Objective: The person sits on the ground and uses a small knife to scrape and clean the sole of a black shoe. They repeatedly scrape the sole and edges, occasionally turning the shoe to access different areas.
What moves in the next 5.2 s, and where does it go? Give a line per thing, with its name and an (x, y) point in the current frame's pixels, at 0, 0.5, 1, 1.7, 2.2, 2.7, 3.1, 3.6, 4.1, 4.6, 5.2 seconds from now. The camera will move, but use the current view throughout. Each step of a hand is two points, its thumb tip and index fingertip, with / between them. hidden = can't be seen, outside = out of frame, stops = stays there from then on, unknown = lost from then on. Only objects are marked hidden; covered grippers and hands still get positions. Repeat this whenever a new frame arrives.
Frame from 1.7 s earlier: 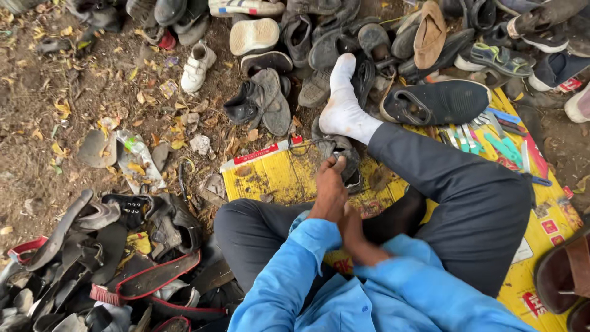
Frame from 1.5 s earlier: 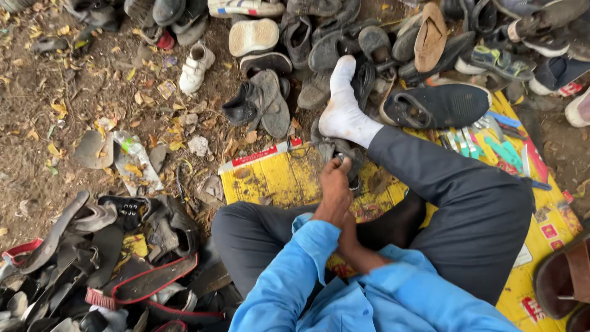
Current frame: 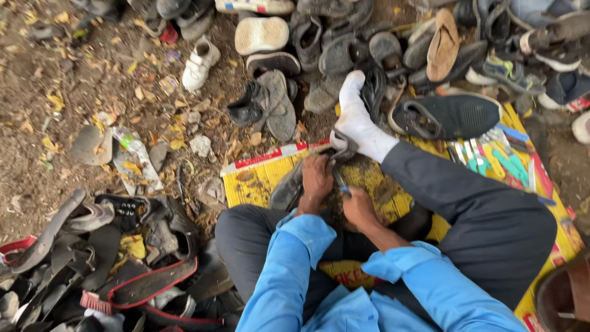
small knife with blue handle: (343, 186) (330, 194) (342, 195) (340, 175) (342, 199) (341, 209) (352, 213) (352, 213) (351, 159) (328, 140) (332, 151)
worn black shoe: (302, 177) (298, 172) (309, 167) (325, 159) (327, 156) (325, 161) (330, 165) (325, 165) (308, 167) (302, 156) (306, 159)
left hand: (333, 162)/(328, 158) (322, 153)/(316, 151) (326, 183)/(311, 143) (335, 168)/(308, 151) (331, 165)/(308, 152) (328, 159)/(311, 164) (326, 158)/(324, 161) (318, 160)/(329, 162) (318, 159)/(323, 137) (326, 145)/(317, 142) (321, 150)/(317, 149)
right hand: (344, 192)/(346, 193) (330, 202)/(332, 202) (344, 209)/(346, 208) (342, 178)/(343, 179) (342, 201)/(344, 204) (340, 217)/(342, 225) (349, 218)/(353, 219) (344, 217)/(347, 224) (358, 172)/(357, 159) (337, 152)/(334, 142) (340, 168)/(334, 159)

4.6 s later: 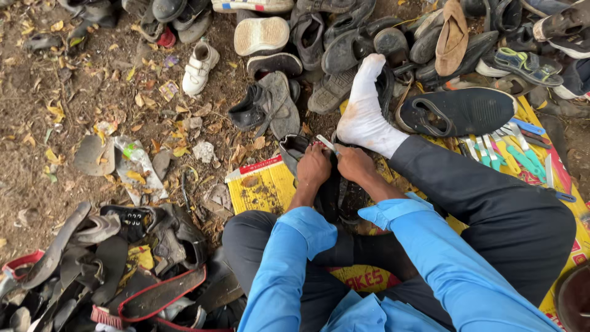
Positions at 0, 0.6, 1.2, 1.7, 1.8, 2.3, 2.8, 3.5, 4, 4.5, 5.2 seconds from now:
small knife with blue handle: (329, 145) (334, 155) (341, 187) (344, 210) (349, 223) (365, 194) (355, 188) (357, 188) (368, 212) (346, 201) (348, 194)
worn black shoe: (304, 161) (308, 164) (302, 172) (296, 184) (293, 185) (288, 193) (294, 178) hidden hidden hidden hidden
black shoe sole: (350, 192) (350, 192) (350, 192) (350, 192) (350, 192) (350, 192) (350, 192) (350, 192) (333, 205) hidden hidden
dusty grey strap shoe: (279, 104) (279, 104) (279, 104) (279, 104) (279, 104) (279, 104) (279, 104) (279, 104) (279, 104) (279, 104) (279, 124)
left hand: (327, 150)/(318, 147) (322, 154)/(318, 153) (309, 154)/(304, 152) (290, 162)/(287, 161) (271, 164)/(269, 161) (307, 164)/(292, 157) (296, 167)/(287, 153) (163, 295)/(162, 291) (317, 196)/(319, 199) (248, 118)/(238, 118) (282, 128)/(277, 119)
right hand: (339, 156)/(335, 146) (343, 173)/(336, 164) (350, 207)/(339, 193) (354, 219)/(352, 217) (361, 231)/(354, 224) (371, 206)/(369, 195) (363, 204)/(363, 190) (348, 205)/(357, 196) (370, 220)/(373, 226) (349, 213)/(354, 225) (351, 207)/(351, 216)

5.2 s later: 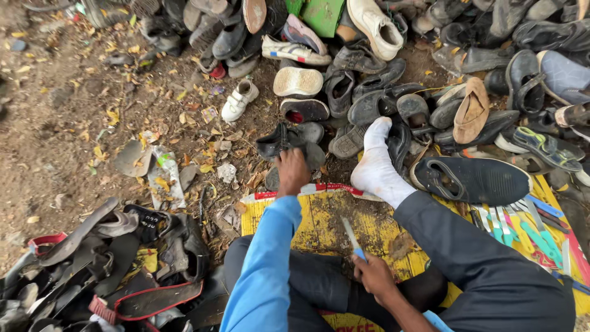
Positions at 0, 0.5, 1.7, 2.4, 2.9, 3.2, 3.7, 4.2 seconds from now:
small knife with blue handle: (354, 243) (379, 239) (362, 234) (344, 220) (343, 223) (338, 229) (332, 242) (336, 256)
dusty grey strap shoe: (300, 161) (313, 209) (334, 206) (333, 204) (331, 200) (332, 204) (332, 202) (336, 210)
left hand: (301, 165)/(299, 157) (331, 242)/(323, 229) (333, 221)/(332, 218) (329, 217)/(329, 211) (327, 213)/(326, 207) (327, 213)/(326, 205) (324, 208)/(321, 204) (335, 220)/(333, 208)
right hand: (355, 256)/(354, 266) (374, 256)/(372, 262) (366, 249)/(368, 238) (351, 239)/(351, 222) (346, 237)/(347, 226) (343, 233)/(344, 227) (336, 249)/(335, 241) (342, 266)/(337, 268)

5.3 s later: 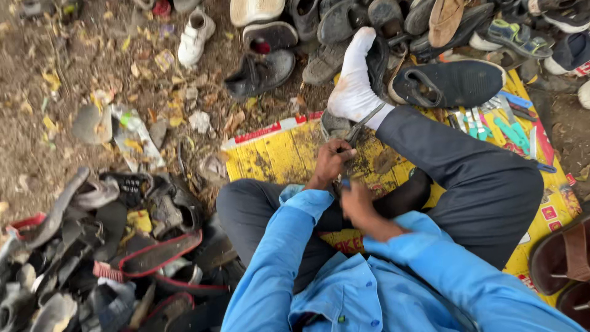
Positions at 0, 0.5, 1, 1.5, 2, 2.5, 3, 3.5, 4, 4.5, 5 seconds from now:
small knife with blue handle: (345, 180) (356, 185) (340, 180) (340, 175) (357, 167) (341, 154) (338, 158) (328, 162) (330, 173) (335, 170) (336, 167)
dusty grey strap shoe: (338, 134) (336, 131) (336, 134) (336, 135) (314, 154) (308, 153) (316, 154) (312, 149) (310, 140) (314, 146) (317, 139)
left hand: (354, 155)/(349, 154) (349, 146)/(347, 148) (347, 143)/(344, 144) (345, 158)/(352, 148) (339, 157)/(335, 153) (327, 131)/(318, 129) (320, 130)/(317, 132) (310, 130)/(312, 132) (298, 118)/(299, 116) (308, 133)/(290, 130) (316, 166)/(315, 158)
right hand: (343, 189)/(342, 193) (355, 182)/(352, 183) (339, 185)/(338, 192) (337, 182)/(333, 182) (358, 176)/(355, 175) (341, 162)/(343, 155) (339, 165)/(340, 161) (331, 175)/(333, 175) (333, 180)/(335, 177) (339, 178)/(340, 169) (338, 174)/(339, 168)

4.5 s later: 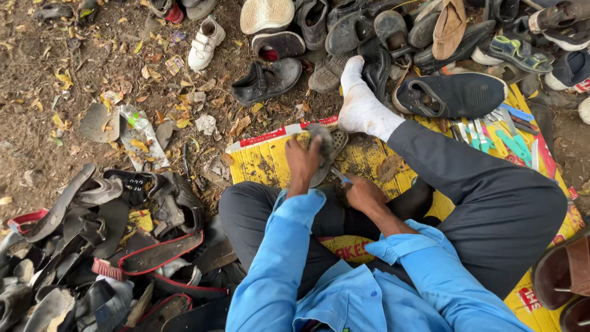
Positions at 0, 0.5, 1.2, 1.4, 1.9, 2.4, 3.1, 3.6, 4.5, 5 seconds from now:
small knife with blue handle: (342, 177) (344, 174) (350, 174) (351, 170) (354, 177) (346, 191) (339, 155) (333, 176) (354, 158) (362, 145)
dusty grey strap shoe: (322, 152) (326, 146) (332, 139) (332, 138) (332, 137) (337, 142) (319, 143) (324, 139) hidden hidden
grey-brown shoe sole: hidden hidden hidden hidden hidden hidden hidden hidden (335, 157) (319, 159)
left hand: (317, 139)/(299, 135) (323, 172)/(322, 165) (345, 169)/(340, 159) (345, 164)/(340, 161) (341, 157)/(336, 154) (335, 149)/(330, 147) (325, 157)/(307, 147) (319, 147)/(301, 134) (160, 221)/(165, 217) (298, 162)/(296, 165)
right hand: (346, 185)/(347, 176) (345, 181)/(346, 175) (353, 178)/(353, 172) (353, 175)/(352, 170) (353, 185)/(353, 181) (342, 200)/(344, 202) (343, 158)/(340, 148) (338, 176)/(337, 173) (356, 170)/(358, 162) (362, 165)/(363, 154)

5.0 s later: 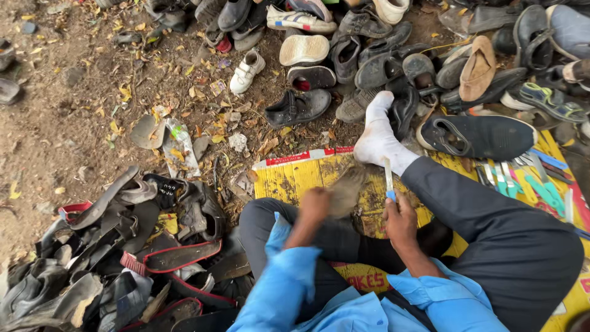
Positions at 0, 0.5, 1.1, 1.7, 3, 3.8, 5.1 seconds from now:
small knife with blue handle: (389, 184) (366, 194) (366, 191) (370, 192) (362, 199) (349, 215) (370, 215)
black strap shoe: (298, 107) (298, 107) (319, 145) (342, 175) (345, 174) (353, 177) (359, 174)
left hand: (324, 192)/(321, 194) (267, 115)/(261, 105) (317, 161)/(304, 154) (342, 190)/(338, 184) (343, 188)/(343, 180) (348, 182)/(346, 175) (372, 187)/(361, 192)
right hand: (387, 204)/(389, 193) (369, 208)/(370, 199) (369, 206)/(370, 199) (373, 209)/(376, 195) (369, 209)/(369, 199) (355, 220)/(355, 214) (372, 221)/(369, 215)

